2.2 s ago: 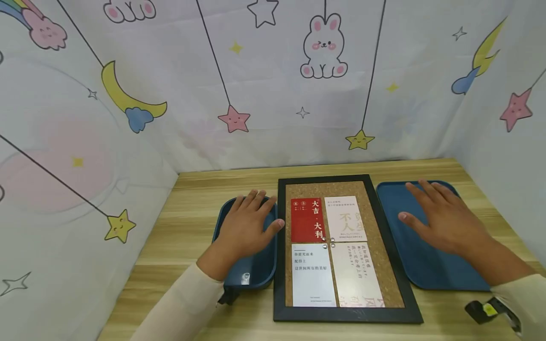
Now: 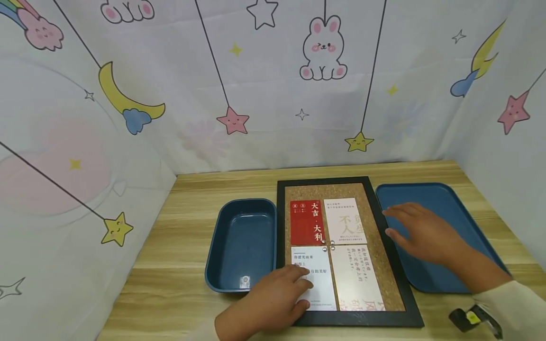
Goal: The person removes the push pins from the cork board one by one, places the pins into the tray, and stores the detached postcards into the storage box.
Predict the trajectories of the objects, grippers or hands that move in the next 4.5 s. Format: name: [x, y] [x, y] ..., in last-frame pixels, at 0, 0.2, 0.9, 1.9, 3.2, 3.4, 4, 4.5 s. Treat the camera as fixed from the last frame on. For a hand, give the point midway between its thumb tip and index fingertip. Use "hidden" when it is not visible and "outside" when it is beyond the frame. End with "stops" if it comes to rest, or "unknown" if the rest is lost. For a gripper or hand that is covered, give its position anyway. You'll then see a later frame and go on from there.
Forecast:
left hand: [305, 294] [305, 297] [307, 306] stops
right hand: [378, 223] [376, 224] [365, 227] [348, 235] [333, 243] [332, 244] [327, 246] [324, 247]

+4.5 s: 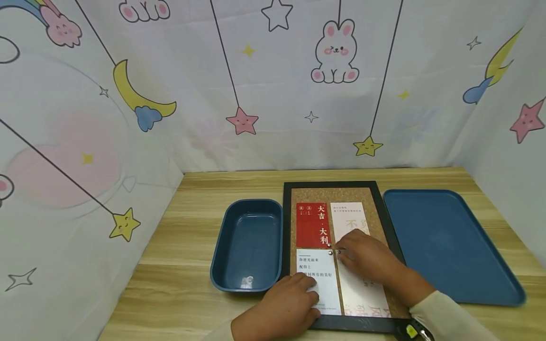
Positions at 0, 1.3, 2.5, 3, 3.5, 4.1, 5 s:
right hand: [330, 250] [323, 251] [325, 254] [329, 252] [337, 251] [347, 249] [361, 247]

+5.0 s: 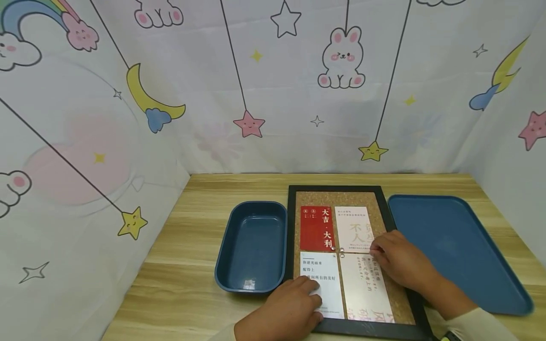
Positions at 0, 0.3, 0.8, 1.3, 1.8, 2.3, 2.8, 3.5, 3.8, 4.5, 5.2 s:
right hand: [365, 250] [371, 250] [379, 252] [388, 253] [396, 255] [402, 255] [406, 255] [393, 255] [386, 254] [370, 252] [355, 252]

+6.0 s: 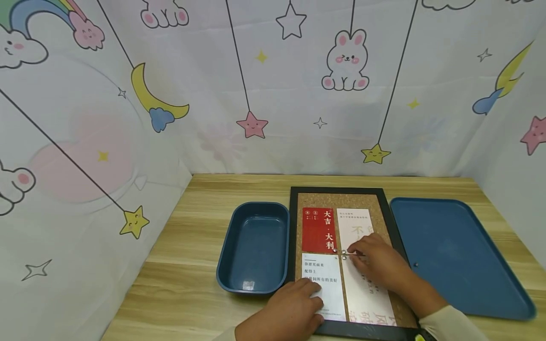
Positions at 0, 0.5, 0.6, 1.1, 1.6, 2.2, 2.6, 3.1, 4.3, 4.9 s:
left hand: [317, 311] [317, 312] [317, 312] [317, 312] [317, 312] [317, 312] [316, 311] [316, 311] [278, 258] [239, 243]
right hand: [344, 254] [334, 254] [333, 255] [332, 255] [332, 256] [330, 255] [333, 274] stops

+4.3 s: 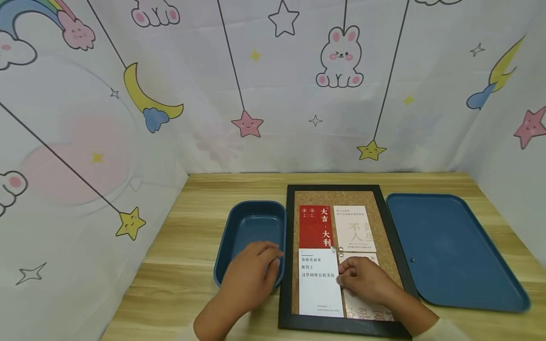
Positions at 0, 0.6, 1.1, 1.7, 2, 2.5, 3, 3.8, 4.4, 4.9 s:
white postcard with dark text: [320, 281] [320, 281] [320, 281] [320, 281] [321, 278] [319, 268] [317, 260] [310, 256] [304, 256] [300, 255]
left hand: [275, 257] [236, 243] [217, 245] stops
right hand: [332, 275] [332, 276] [332, 275] [331, 274] [332, 270] [332, 262] [331, 252] [324, 248] [318, 249] [314, 248]

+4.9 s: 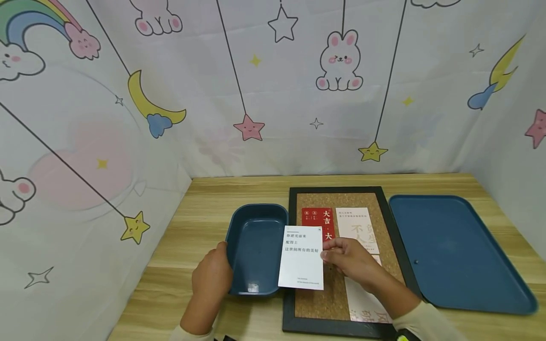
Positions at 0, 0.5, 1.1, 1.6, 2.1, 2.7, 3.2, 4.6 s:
white postcard with dark text: [303, 257] [298, 256] [292, 255] [288, 254] [284, 255] [278, 256] [275, 255] [271, 262]
right hand: [317, 250] [312, 249] [307, 248] [303, 248] [298, 248] [293, 248] [289, 248] [283, 249]

